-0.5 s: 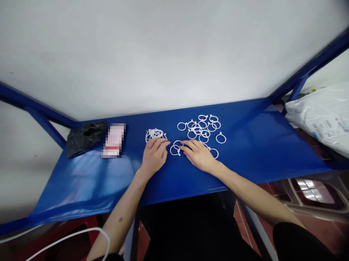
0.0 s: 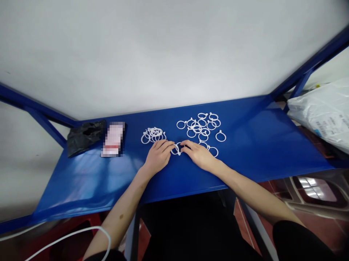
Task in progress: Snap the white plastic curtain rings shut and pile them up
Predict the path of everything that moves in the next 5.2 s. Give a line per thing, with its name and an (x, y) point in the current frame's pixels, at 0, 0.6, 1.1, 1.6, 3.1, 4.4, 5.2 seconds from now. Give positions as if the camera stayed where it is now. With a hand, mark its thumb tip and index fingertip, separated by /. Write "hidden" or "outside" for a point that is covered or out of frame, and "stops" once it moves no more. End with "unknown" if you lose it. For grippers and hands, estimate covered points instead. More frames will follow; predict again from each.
bunch of white curtain rings: (213, 152) (213, 152) (213, 152) (213, 152) (213, 152) (212, 149) (206, 144)
left hand: (169, 151)/(176, 147) (171, 153)/(180, 147) (173, 150)/(177, 146) (175, 154)/(179, 155) (177, 154)/(177, 160) (156, 141)/(150, 139) (162, 143)/(162, 136)
right hand: (186, 151)/(181, 152) (186, 149)/(181, 148) (185, 150)/(179, 148) (182, 154)/(179, 148) (183, 156)/(182, 157) (217, 155)/(214, 154) (206, 149)/(205, 148)

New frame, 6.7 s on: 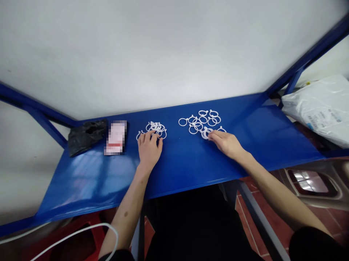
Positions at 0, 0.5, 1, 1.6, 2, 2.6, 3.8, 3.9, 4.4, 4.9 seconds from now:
bunch of white curtain rings: (207, 133) (197, 142) (185, 148) (182, 146) (183, 146) (175, 139) (170, 137) stops
bunch of white curtain rings: (221, 130) (221, 130) (221, 130) (221, 130) (221, 130) (221, 130) (217, 133) (214, 133) (198, 125) (193, 127)
left hand: (161, 138)/(160, 136) (183, 152)/(186, 148) (187, 156)/(186, 159) (181, 152)/(183, 156) (181, 153)/(183, 157) (178, 147)/(179, 143) (173, 144)/(170, 137) (172, 143)/(168, 136) (166, 139)/(161, 134) (166, 139)/(161, 133)
right hand: (210, 138)/(208, 139) (201, 146)/(199, 146) (191, 155)/(191, 158) (188, 152)/(187, 154) (190, 152)/(190, 157) (205, 146)/(202, 137) (217, 137)/(217, 136) (214, 137)/(213, 137) (198, 126)/(198, 127) (194, 131)/(195, 132)

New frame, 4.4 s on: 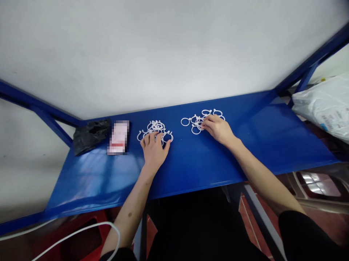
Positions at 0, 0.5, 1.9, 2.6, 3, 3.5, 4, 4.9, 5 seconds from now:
bunch of white curtain rings: (201, 125) (196, 128) (183, 145) (170, 136) hidden hidden hidden hidden hidden
bunch of white curtain rings: hidden hidden (220, 119) (220, 119) (216, 122) (208, 120) (204, 120) (182, 123) (180, 127)
left hand: (168, 140)/(163, 134) (168, 139)/(163, 133) (184, 153)/(183, 157) (170, 143)/(173, 141) (156, 139)/(159, 132) (162, 139)/(165, 137) (164, 140)/(168, 139) (167, 142)/(171, 140) (170, 143)/(174, 140)
right hand: (201, 126)/(201, 127) (197, 132)/(198, 132) (186, 151)/(189, 153) (201, 130)/(199, 124) (215, 125)/(214, 126) (206, 124)/(206, 124) (205, 126)/(205, 126) (182, 127)/(182, 126) (181, 131)/(183, 130)

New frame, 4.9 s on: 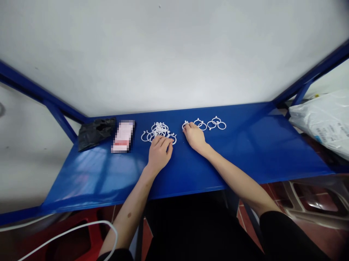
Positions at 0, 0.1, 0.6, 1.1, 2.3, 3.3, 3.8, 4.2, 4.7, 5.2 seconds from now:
bunch of white curtain rings: (186, 126) (184, 130) (185, 144) (185, 143) hidden hidden hidden hidden hidden hidden
bunch of white curtain rings: (200, 125) (200, 125) (200, 125) (200, 125) (199, 122) (196, 123) (202, 123) (203, 126) (201, 131) (197, 135)
left hand: (171, 143)/(174, 142) (174, 144)/(177, 142) (182, 152)/(185, 154) (181, 152)/(184, 152) (166, 141)/(169, 137) (168, 141)/(170, 139) (169, 141)/(171, 139) (170, 142)/(172, 140) (172, 144)/(175, 143) (178, 148)/(182, 145)
right hand: (185, 130)/(185, 129) (184, 134)/(185, 133) (189, 151)/(189, 154) (188, 153)/(183, 152) (202, 118)/(200, 118) (196, 127)/(196, 126) (201, 125)/(202, 125) (204, 130)/(203, 130) (200, 135)/(201, 135) (198, 139)/(198, 139)

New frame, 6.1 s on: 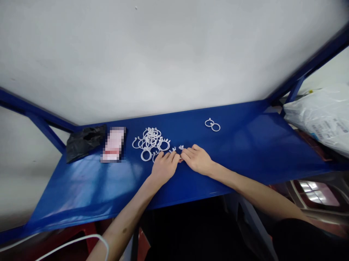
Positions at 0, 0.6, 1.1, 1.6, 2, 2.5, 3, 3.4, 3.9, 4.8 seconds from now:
pair of white curtain rings: (213, 125) (213, 125) (211, 127) (205, 132) (200, 143) (201, 137) (193, 142) (181, 154) (180, 154) (178, 142)
left hand: (178, 157)/(177, 162) (163, 149)/(163, 148) (160, 147)/(162, 141) (161, 147)/(161, 140) (161, 148)/(164, 143) (158, 147)/(160, 140) (168, 153)/(172, 150) (179, 162)/(180, 162) (179, 161)/(179, 162) (165, 146)/(162, 135)
right hand: (181, 156)/(184, 159) (205, 131)/(203, 126) (212, 133)/(213, 130) (206, 140)/(206, 139) (201, 149)/(201, 151) (199, 136)/(202, 140) (191, 146)/(192, 147) (186, 161)/(183, 162) (183, 160)/(185, 161) (189, 149)/(187, 145)

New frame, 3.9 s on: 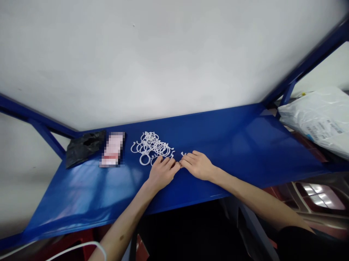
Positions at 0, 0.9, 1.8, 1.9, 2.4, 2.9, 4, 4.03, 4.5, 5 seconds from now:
pile of white curtain rings: (152, 146) (156, 146) (152, 144) (150, 143) (155, 139) (156, 139) (157, 145) (157, 145) (163, 146) (163, 146)
pair of white curtain rings: (178, 157) (175, 146) hidden hidden hidden hidden hidden hidden hidden hidden
left hand: (177, 164)/(177, 166) (163, 150)/(160, 139) (166, 145)/(165, 133) (166, 146)/(166, 134) (159, 142)/(155, 130) (156, 141)/(155, 130) (160, 143)/(149, 126) (160, 143)/(149, 126) (157, 141)/(151, 138) (158, 143)/(155, 144)
right hand: (181, 163)/(183, 165) (186, 153)/(185, 149) (173, 144)/(169, 138) (173, 144)/(168, 137) (172, 146)/(170, 141) (172, 143)/(170, 140) (174, 139)/(173, 136) (174, 139)/(173, 136) (177, 138)/(174, 136) (180, 139)/(179, 137)

